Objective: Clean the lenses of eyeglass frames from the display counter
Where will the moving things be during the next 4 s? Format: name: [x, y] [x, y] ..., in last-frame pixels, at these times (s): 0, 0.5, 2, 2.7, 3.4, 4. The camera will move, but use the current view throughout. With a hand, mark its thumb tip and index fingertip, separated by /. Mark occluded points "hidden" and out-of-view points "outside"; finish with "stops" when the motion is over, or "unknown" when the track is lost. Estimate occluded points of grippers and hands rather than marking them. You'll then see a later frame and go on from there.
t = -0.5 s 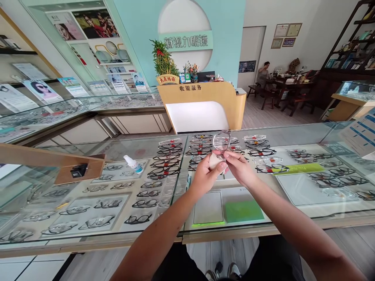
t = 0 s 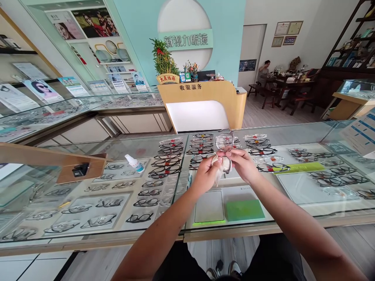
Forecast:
thin-rimmed eyeglasses: [225, 151] [224, 149] [218, 159] [213, 164] stops
beige cleaning cloth: [221, 166] [217, 160] [207, 161] [203, 158] [206, 157] [208, 156]
left hand: [223, 157]/[223, 167] [228, 163]/[225, 157] [199, 143]/[208, 145] [194, 144]/[204, 146] [205, 147]/[209, 152] [217, 159]/[215, 153]
right hand: [225, 154]/[220, 155] [225, 153]/[218, 157] [222, 155]/[215, 159] [215, 166]/[208, 169] [214, 166]/[208, 170] [217, 165]/[215, 173]

